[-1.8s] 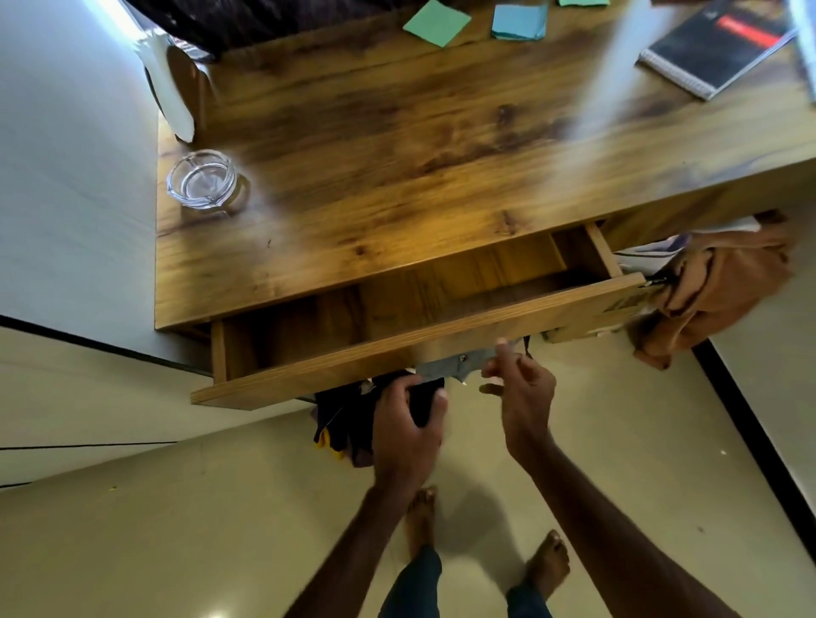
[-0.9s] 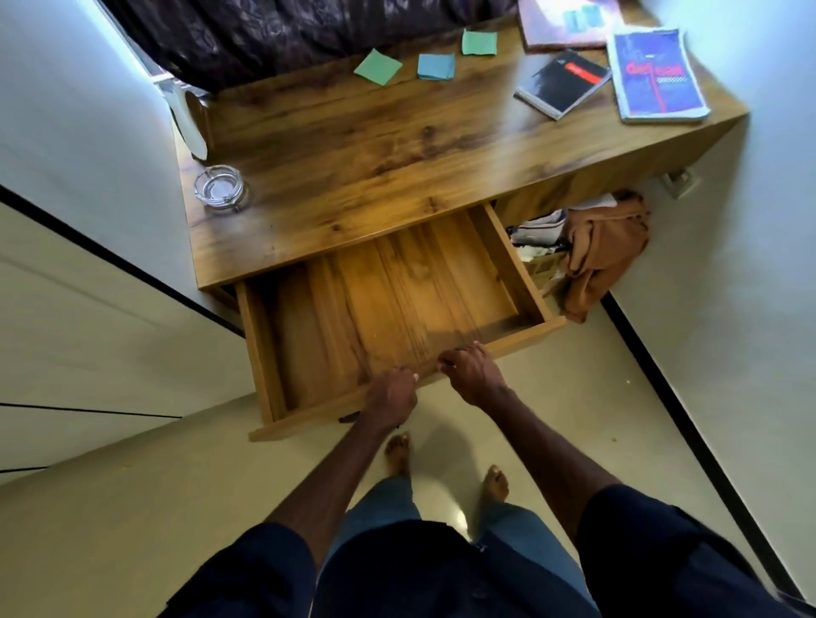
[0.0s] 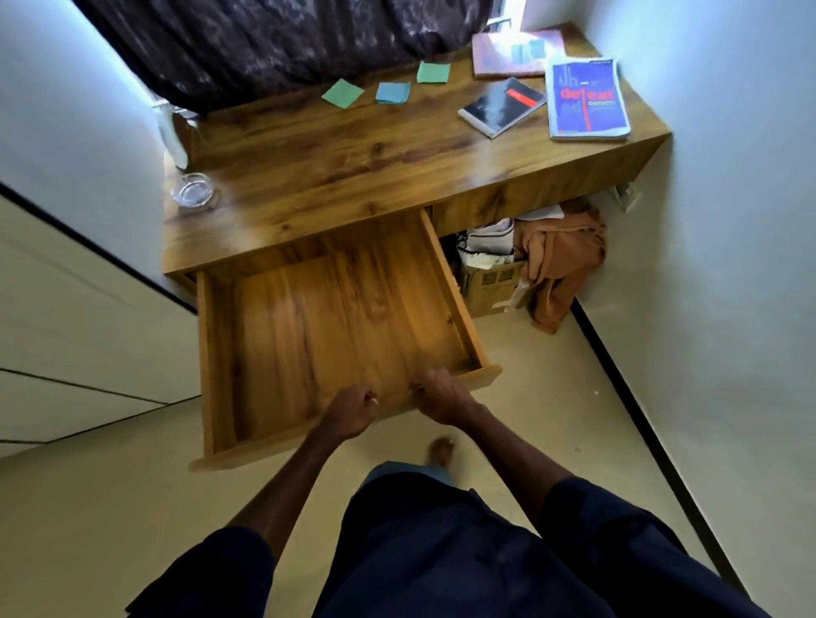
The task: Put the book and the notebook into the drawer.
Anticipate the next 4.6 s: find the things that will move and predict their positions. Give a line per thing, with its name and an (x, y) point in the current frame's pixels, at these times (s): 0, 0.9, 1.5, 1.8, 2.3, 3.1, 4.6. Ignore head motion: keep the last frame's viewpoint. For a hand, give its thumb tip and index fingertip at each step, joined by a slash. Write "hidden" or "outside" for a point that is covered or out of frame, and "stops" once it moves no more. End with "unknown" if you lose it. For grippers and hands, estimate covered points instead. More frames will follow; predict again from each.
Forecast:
wooden desk drawer: (338, 338) (295, 348) stops
purple "undefeated" book: (587, 98) (587, 98) (587, 98) (587, 98) (589, 104) (581, 97) (470, 301)
left hand: (371, 400)/(371, 402) (601, 249)/(609, 251) (569, 153)/(578, 153) (561, 121)/(553, 122) (577, 95)/(575, 107) (573, 74)/(571, 88) (449, 305)/(445, 314)
right hand: (413, 391)/(413, 397) (646, 243)/(637, 245) (615, 131)/(609, 134) (600, 109)/(595, 111) (589, 111)/(595, 117) (629, 77)/(616, 83) (512, 298)/(513, 288)

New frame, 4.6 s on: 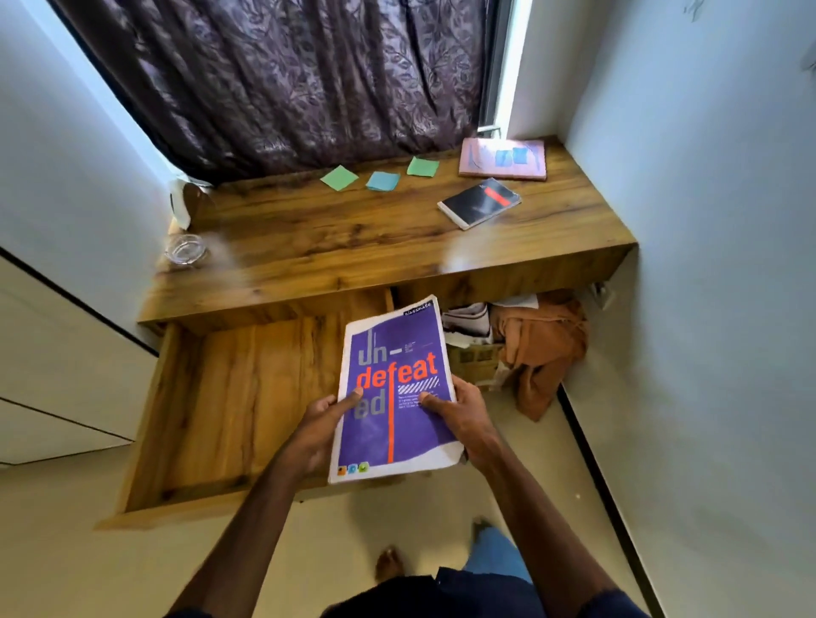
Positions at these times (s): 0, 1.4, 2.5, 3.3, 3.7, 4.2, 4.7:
purple "undefeated" book: (393, 390) (273, 390) (254, 399) (233, 376) stops
left hand: (361, 394)/(364, 401) (221, 385)/(215, 383) (202, 427)/(197, 395) (303, 368)/(309, 367) (439, 371)/(441, 367) (538, 338)/(531, 317) (551, 267)/(543, 250)
right hand: (419, 397)/(425, 385) (275, 381)/(277, 375) (226, 419)/(257, 383) (346, 373)/(365, 344) (482, 388)/(498, 358) (566, 359)/(590, 330) (585, 269)/(600, 246)

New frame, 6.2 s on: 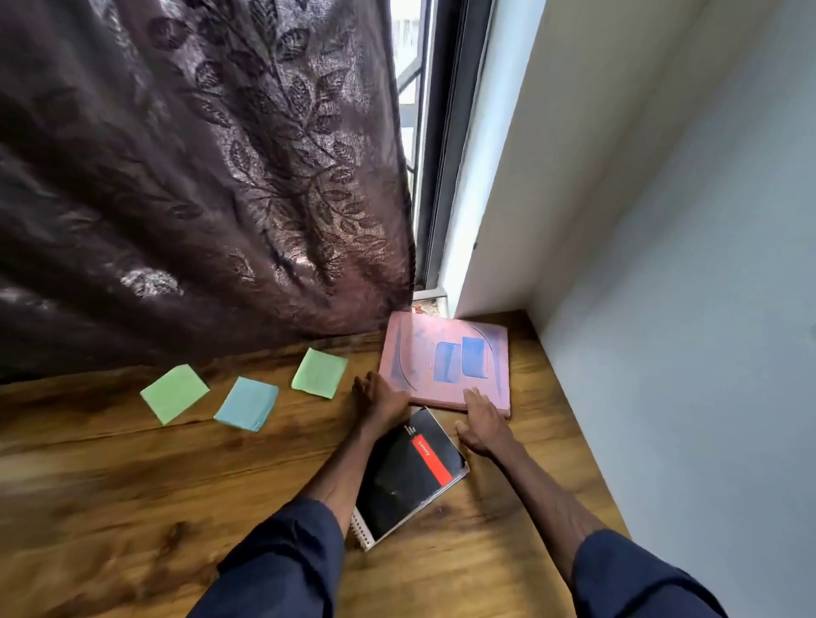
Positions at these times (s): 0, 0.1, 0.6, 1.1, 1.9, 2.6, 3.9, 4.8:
pink notebook: (446, 362) (446, 362) (460, 338) (466, 405) outside outside outside outside
left hand: (408, 393)/(372, 378) (407, 380)/(374, 380) (435, 355)/(422, 343) (416, 339)/(425, 341) outside outside outside outside
right hand: (457, 421)/(469, 391) (459, 418)/(468, 396) (492, 386)/(530, 355) (543, 436)/(527, 434) outside outside outside outside

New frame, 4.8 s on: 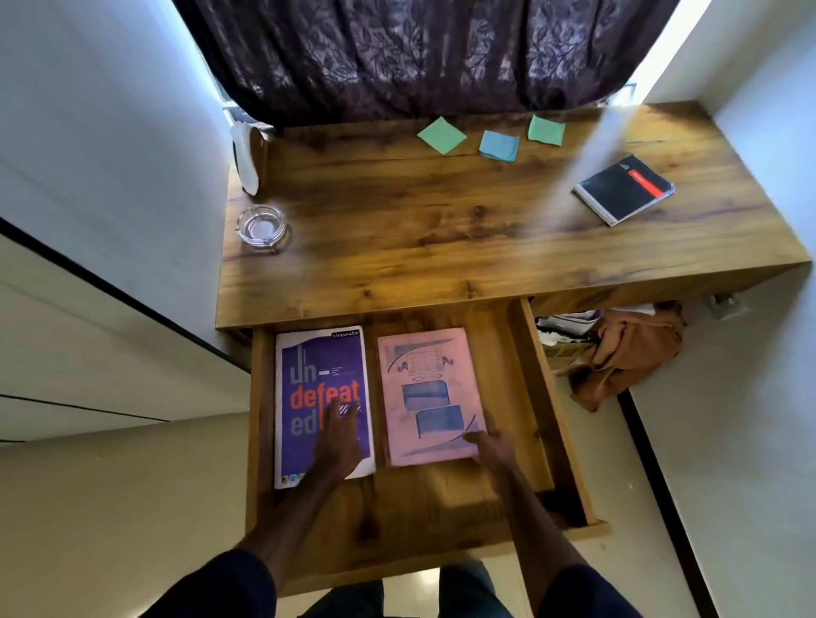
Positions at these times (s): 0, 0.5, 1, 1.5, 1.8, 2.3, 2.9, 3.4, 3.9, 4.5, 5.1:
pink notebook: (430, 394) (418, 380) (418, 382) (411, 373) stops
left hand: (357, 442)/(352, 403) (349, 447)/(352, 404) (359, 439)/(361, 405) (353, 460)/(357, 429) (419, 463)/(424, 448) (578, 493)/(588, 488) (706, 448)/(714, 443) (770, 345)/(772, 340) (763, 268)/(761, 261) (638, 217)/(638, 215) (607, 196)/(572, 181)
right hand: (465, 436)/(476, 431) (446, 425)/(462, 414) (440, 437)/(479, 418) (467, 476)/(471, 456) (513, 494)/(505, 481) (679, 525)/(665, 512) (791, 480)/(772, 467) outside outside (690, 211)/(675, 202) (624, 209)/(622, 197)

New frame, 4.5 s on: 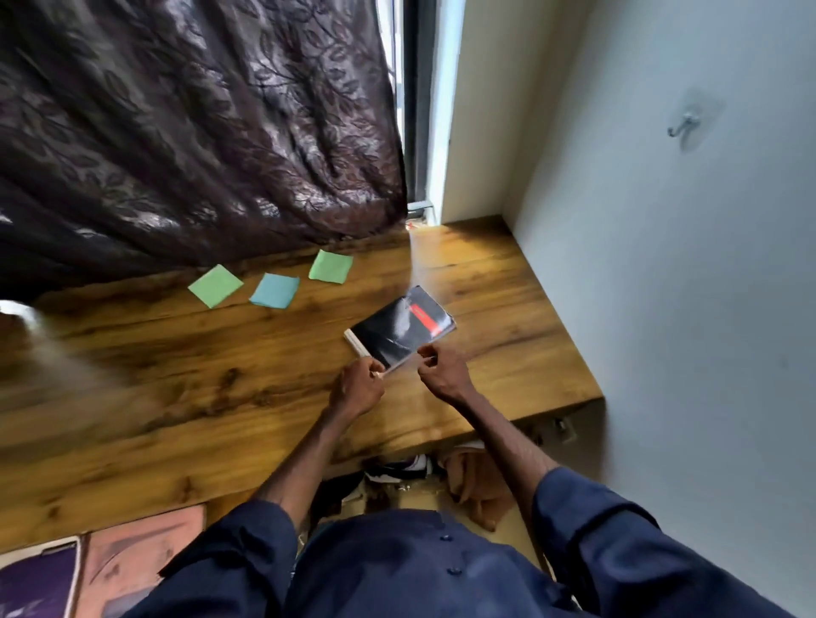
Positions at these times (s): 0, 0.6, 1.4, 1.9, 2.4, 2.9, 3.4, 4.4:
black spiral notepad with red stripe: (400, 329) (401, 323) (382, 326) (378, 326) (371, 380) (394, 446) (354, 561) outside
left hand: (377, 380)/(384, 373) (373, 342)/(346, 323) (340, 331)/(333, 334) (331, 323)/(328, 319) (335, 327)/(338, 320) (356, 474)/(359, 466) outside/(307, 605) outside
right hand: (426, 370)/(419, 356) (385, 359)/(391, 341) (411, 327)/(415, 316) (410, 328)/(414, 321) (400, 379)/(394, 372) (427, 471)/(418, 454) (388, 593)/(380, 568) outside

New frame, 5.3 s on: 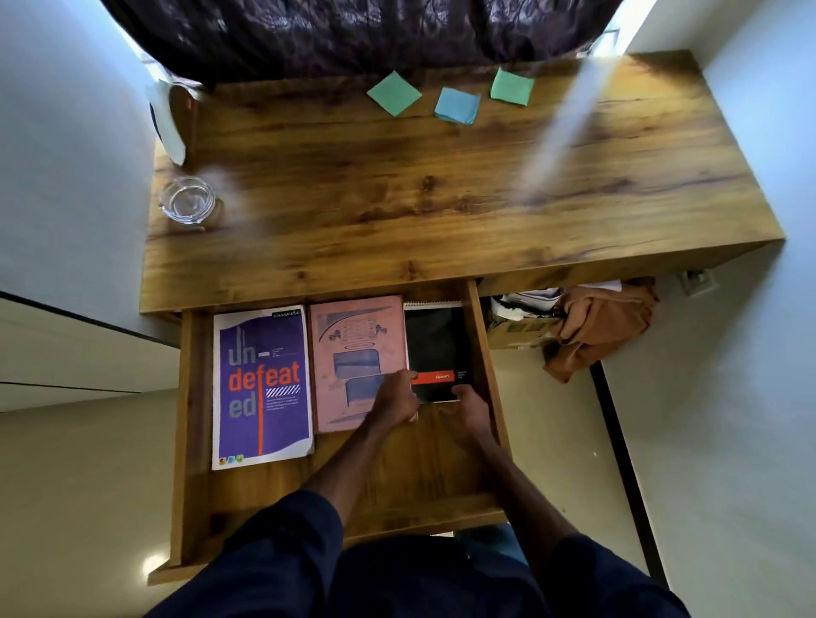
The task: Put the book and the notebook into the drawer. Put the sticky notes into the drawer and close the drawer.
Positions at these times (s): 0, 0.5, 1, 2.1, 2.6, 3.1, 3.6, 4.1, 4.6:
black spiral notepad with red stripe: (437, 352) (438, 349) (438, 339) (424, 330) (424, 330) (424, 330) (424, 330) (424, 330) hidden
left hand: (414, 399)/(414, 372) (412, 413)/(412, 375) (404, 413)/(412, 376) (474, 381)/(476, 366) (618, 363)/(625, 352) (639, 330)/(645, 297) (578, 244)/(571, 224) (542, 192)/(534, 180) (511, 142)/(508, 131)
right hand: (452, 400)/(454, 394) (445, 396)/(451, 396) (440, 397)/(447, 386) (500, 381)/(491, 370) (662, 367)/(651, 352) (682, 339)/(671, 326) (643, 246)/(629, 239) (587, 188)/(579, 176) (549, 148)/(550, 136)

